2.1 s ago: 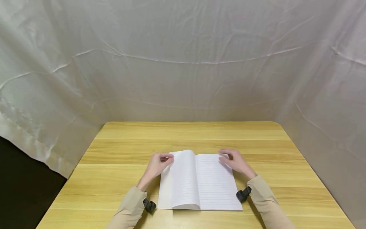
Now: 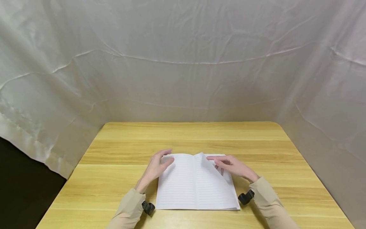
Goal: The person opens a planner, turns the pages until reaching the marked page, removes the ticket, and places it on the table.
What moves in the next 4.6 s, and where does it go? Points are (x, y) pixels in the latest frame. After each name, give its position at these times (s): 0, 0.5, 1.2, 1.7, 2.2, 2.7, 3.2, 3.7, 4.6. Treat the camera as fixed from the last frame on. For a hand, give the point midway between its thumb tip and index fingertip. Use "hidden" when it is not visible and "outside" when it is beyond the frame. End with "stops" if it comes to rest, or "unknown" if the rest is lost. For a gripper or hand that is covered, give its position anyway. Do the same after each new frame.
left hand: (174, 154) (181, 153) (185, 157) (182, 160) (176, 159) (171, 159) (169, 160) (169, 162) (177, 154)
right hand: (212, 160) (206, 163) (202, 165) (205, 162) (216, 157) (219, 156) (220, 157) (222, 157) (214, 161)

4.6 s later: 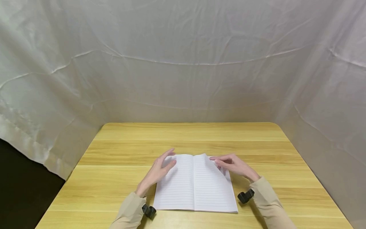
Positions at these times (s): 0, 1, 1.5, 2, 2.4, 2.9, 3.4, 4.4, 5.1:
left hand: (176, 155) (183, 155) (185, 159) (180, 159) (174, 158) (170, 158) (168, 159) (171, 155) (183, 156)
right hand: (214, 161) (205, 166) (205, 166) (210, 162) (216, 160) (220, 159) (221, 159) (217, 157) (208, 167)

